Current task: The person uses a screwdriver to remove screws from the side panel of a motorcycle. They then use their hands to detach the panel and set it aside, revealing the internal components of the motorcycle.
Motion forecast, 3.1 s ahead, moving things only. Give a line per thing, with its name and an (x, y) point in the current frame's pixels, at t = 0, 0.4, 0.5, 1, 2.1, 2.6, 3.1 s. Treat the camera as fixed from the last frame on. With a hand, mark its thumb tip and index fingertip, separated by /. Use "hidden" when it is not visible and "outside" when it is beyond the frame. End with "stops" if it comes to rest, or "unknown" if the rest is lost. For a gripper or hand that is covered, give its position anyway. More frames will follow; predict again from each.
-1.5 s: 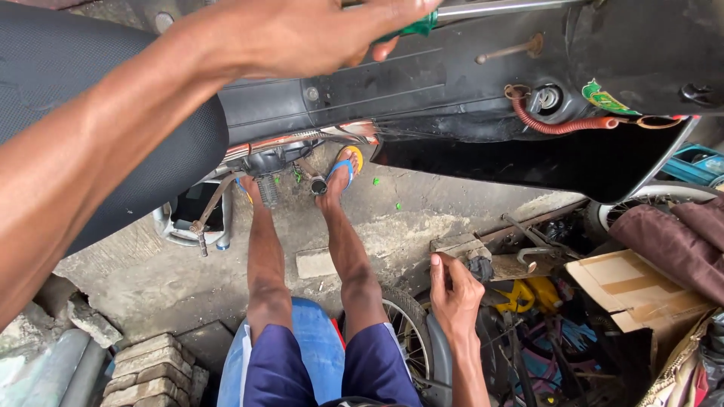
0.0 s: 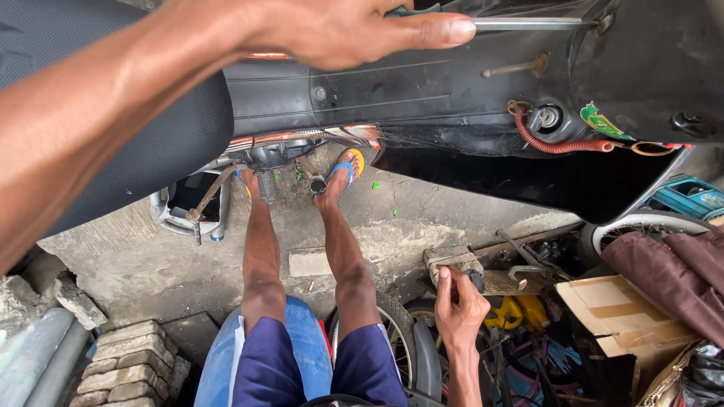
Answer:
left hand: (478, 32)/(429, 29) (475, 34)/(369, 61) (469, 32)/(378, 46) (461, 52)/(352, 50) (460, 56)/(363, 61) unknown

